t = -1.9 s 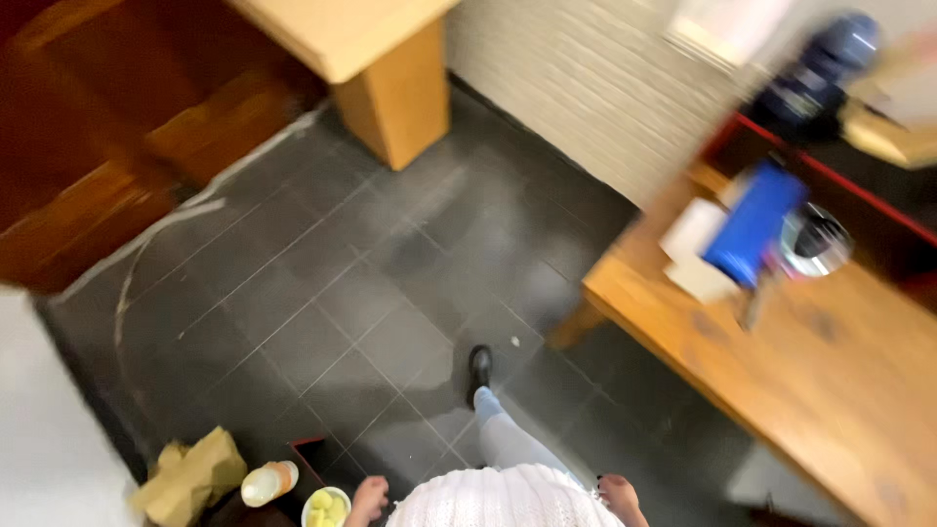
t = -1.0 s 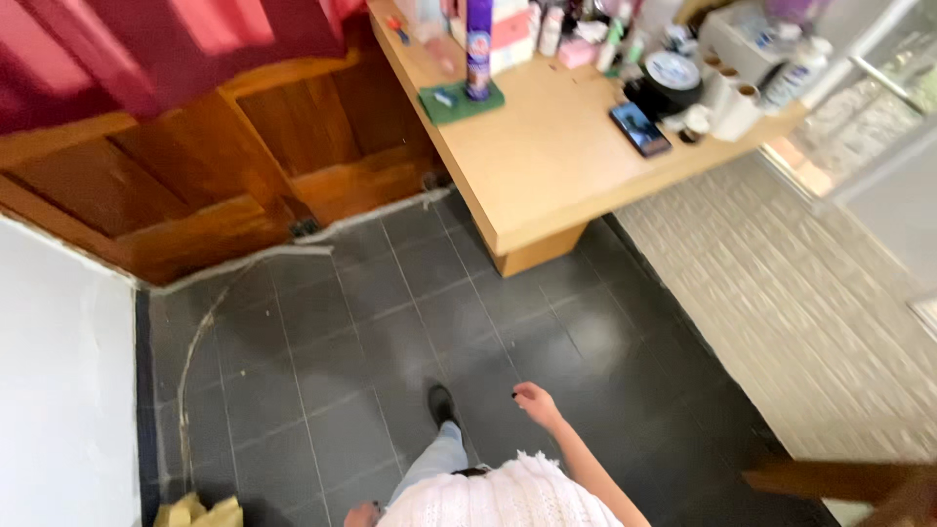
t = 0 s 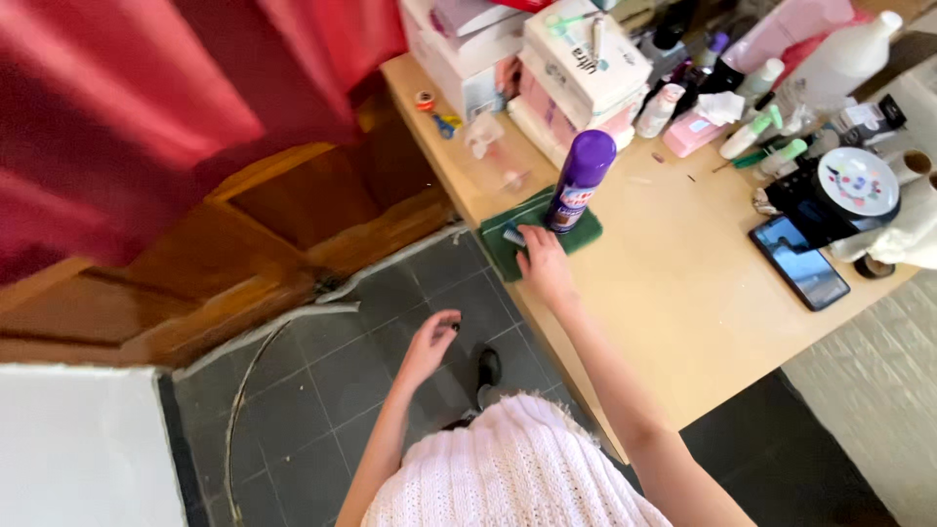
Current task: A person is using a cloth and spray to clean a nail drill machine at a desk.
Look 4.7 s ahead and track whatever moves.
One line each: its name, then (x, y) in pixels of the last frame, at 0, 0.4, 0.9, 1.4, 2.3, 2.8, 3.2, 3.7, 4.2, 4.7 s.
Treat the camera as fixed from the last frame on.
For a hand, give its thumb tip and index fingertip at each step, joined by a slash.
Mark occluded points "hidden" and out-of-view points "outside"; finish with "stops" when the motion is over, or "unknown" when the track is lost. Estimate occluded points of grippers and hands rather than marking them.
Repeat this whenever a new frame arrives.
purple spray can: (575, 190) (575, 190) (575, 190) (571, 198) outside outside outside outside outside outside
purple spray can cap: (591, 151) (591, 151) (591, 151) (589, 166) outside outside outside outside outside outside
folded green cloth: (539, 234) (539, 234) (539, 234) (532, 235) (608, 403) outside outside outside outside outside
left hand: (454, 331)/(459, 311) (494, 252)/(503, 228) (520, 253)/(523, 236) (500, 273)/(538, 253) (618, 375)/(621, 373) outside outside outside outside outside
right hand: (521, 256)/(518, 230) (521, 254)/(523, 240) (550, 229)/(576, 209) (547, 194)/(593, 177) outside outside outside outside outside outside

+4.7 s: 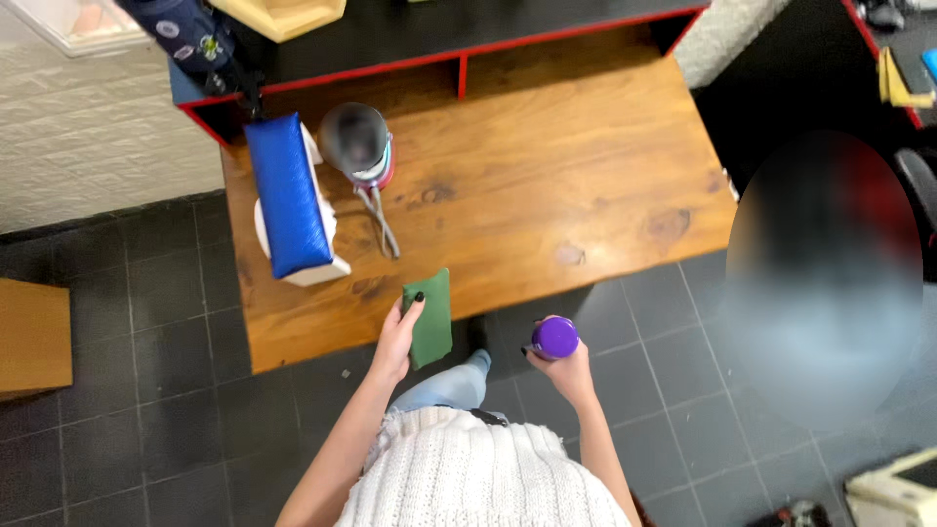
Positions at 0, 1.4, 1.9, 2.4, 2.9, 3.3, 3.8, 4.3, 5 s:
purple spray can: (550, 346) (586, 185) (581, 191) (617, 220) (621, 181) (637, 166) (649, 174) (638, 186) (638, 186)
purple spray can cap: (555, 337) (594, 172) (567, 177) (559, 217) (480, 236) (522, 224) (579, 205) stops
folded green cloth: (429, 316) (516, 209) (513, 210) (513, 210) (513, 210) (513, 210) (513, 210) (513, 210) (509, 204)
left hand: (424, 299)/(420, 288) (498, 188)/(496, 207) (584, 197)/(562, 148) (551, 201)/(545, 199) (490, 258)/(482, 237) (539, 238)/(523, 214) (581, 219)/(584, 194) (570, 217)/(572, 174) (494, 236)/(493, 228)
right hand: (526, 354)/(542, 326) (567, 194)/(583, 176) (568, 210)/(572, 175) (566, 233)/(559, 206) (623, 203)/(606, 171) (626, 168)/(648, 139) (633, 172)/(662, 152) (624, 219)/(653, 197) (541, 238)/(518, 228)

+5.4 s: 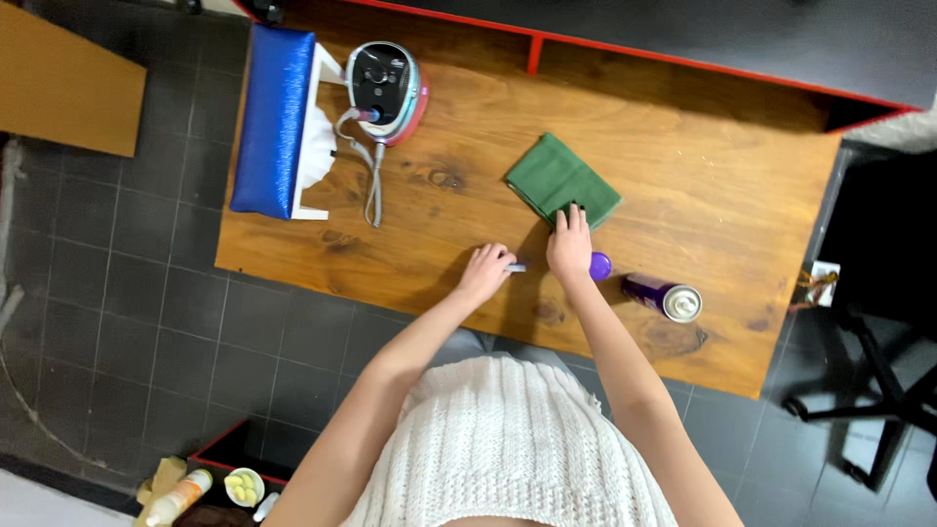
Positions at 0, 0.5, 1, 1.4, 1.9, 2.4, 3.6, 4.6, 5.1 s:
folded green cloth: (564, 183) (562, 182) (562, 182) (562, 182) (562, 182) (562, 182) (562, 182) (571, 180) (535, 194)
black-faced nail drill machine: (385, 89) (385, 89) (385, 89) (388, 84) (438, 136) (473, 182) stops
pink and blue drill handpiece with cord: (365, 116) (365, 116) (365, 116) (373, 120) (426, 177) (461, 222) (391, 187) (397, 192) (392, 199)
left hand: (509, 273)/(513, 261) (411, 214)/(397, 199) (333, 103)/(338, 111) (360, 94)/(348, 83) (417, 153)/(402, 138) (451, 207)/(440, 186) (394, 206)/(399, 186) (395, 204)/(393, 182) (502, 231)/(494, 193)
right hand: (555, 235)/(560, 211) (490, 230)/(482, 212) (388, 125)/(399, 93) (392, 101)/(421, 78) (441, 154)/(469, 128) (480, 207)/(509, 185) (455, 231)/(447, 215) (560, 220)/(567, 203) (537, 245)/(541, 237)

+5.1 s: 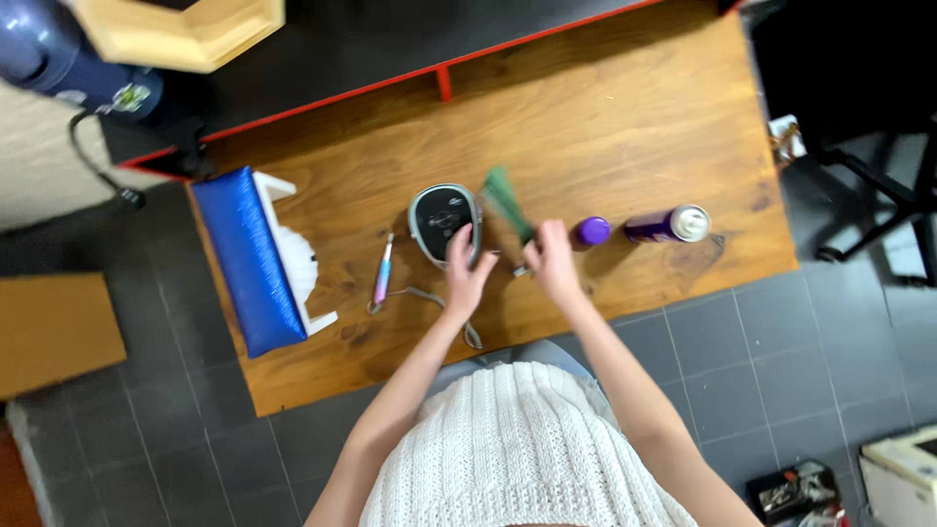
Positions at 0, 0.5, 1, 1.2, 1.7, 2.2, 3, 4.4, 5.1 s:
purple spray can: (666, 225) (666, 225) (670, 221) (638, 246) (572, 263) (576, 284) (580, 278) (492, 207) (507, 205)
folded green cloth: (508, 205) (512, 258) (517, 281) (525, 273) (521, 274) (464, 255) (456, 248) (462, 252) (462, 257)
left hand: (497, 251)/(471, 222) (508, 257)/(502, 244) (512, 281)/(506, 266) (527, 273)/(526, 261) (514, 279)/(519, 264) (437, 249)/(460, 234) (434, 239)/(458, 230) (437, 220)/(460, 222) (430, 228)/(453, 230)
right hand: (533, 247)/(533, 237) (653, 253)/(716, 248) (670, 223)/(736, 196) (676, 233)/(743, 192) (591, 226)/(625, 183) (547, 298)/(539, 244) (546, 281)/(556, 222) (489, 239)/(453, 206) (498, 237)/(472, 200)

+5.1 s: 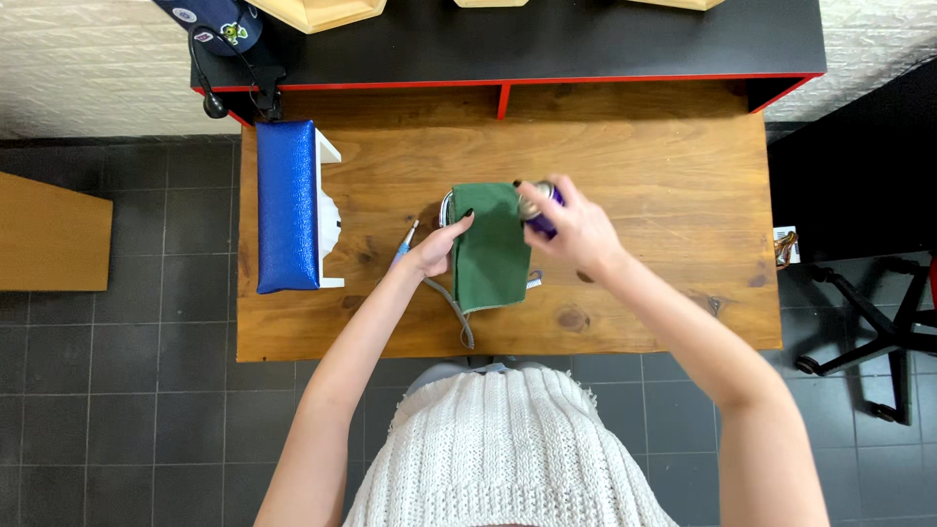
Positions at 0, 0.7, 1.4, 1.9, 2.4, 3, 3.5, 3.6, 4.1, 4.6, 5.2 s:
purple spray can: (542, 209) (666, 259) (680, 259) stops
folded green cloth: (489, 246) (501, 268) (526, 268) (524, 271) (520, 269) (551, 224) stops
black-faced nail drill machine: (447, 209) (447, 209) (447, 209) (447, 209) (447, 209) (447, 209) (447, 209) (473, 217) (468, 197) (442, 169) (435, 168)
left hand: (468, 212)/(485, 222) (484, 262)/(486, 254) (506, 261)/(512, 253) (503, 263)/(507, 256) (503, 255)/(505, 248) (447, 250)/(443, 239) (448, 223)/(432, 220) (450, 216)/(439, 214) (461, 210)/(442, 200) (449, 193)/(425, 182) (451, 191)/(413, 179)
right hand: (530, 230)/(520, 187) (659, 248)/(714, 221) (682, 243)/(713, 238) (671, 248)/(721, 236) (535, 280)/(535, 258) (558, 223)/(567, 211) (504, 239)/(511, 224) (500, 235)/(509, 223) (493, 217)/(507, 200) (471, 251)/(464, 241) (458, 234)/(466, 249)

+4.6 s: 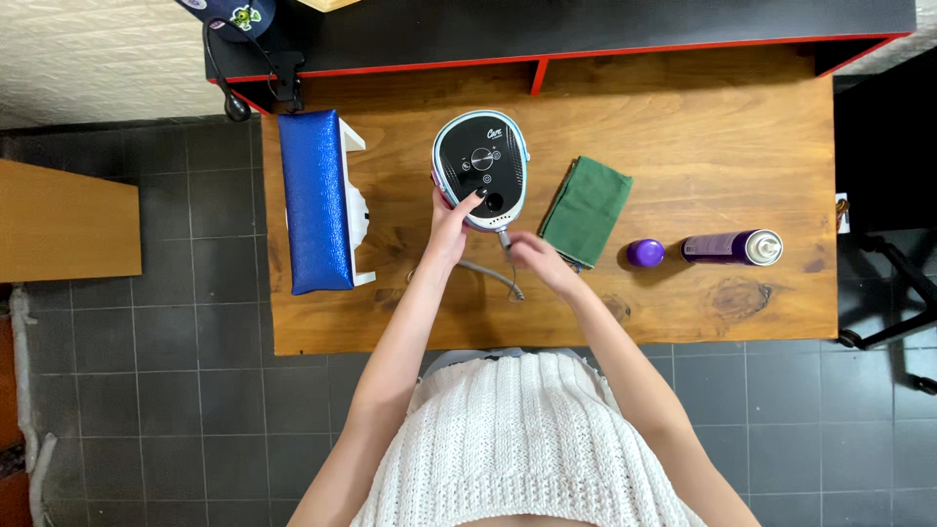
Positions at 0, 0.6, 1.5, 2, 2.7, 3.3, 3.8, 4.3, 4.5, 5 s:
folded green cloth: (586, 211) (586, 211) (586, 211) (586, 211) (586, 211) (586, 211) (586, 211) (573, 209) (591, 215) (562, 232)
black-faced nail drill machine: (480, 167) (472, 166) (463, 162) (463, 167) (460, 164) (410, 181) (440, 230) (457, 241) (460, 235) (494, 211)
left hand: (486, 189)/(458, 175) (489, 188)/(446, 174) (478, 193)/(435, 169) (473, 201)/(431, 172) (475, 200)/(428, 167) (411, 208)/(396, 181) (436, 253)/(424, 230) (452, 257)/(438, 238) (450, 245)/(441, 230) (489, 227)/(475, 209)
right hand: (508, 248)/(500, 237) (495, 232)/(503, 247) (496, 222)/(489, 232) (497, 229)/(490, 241) (494, 232)/(482, 231) (511, 237)/(510, 231) (507, 241)/(513, 229) (579, 223)/(594, 226) (591, 216)/(599, 205) (552, 253)/(570, 216)

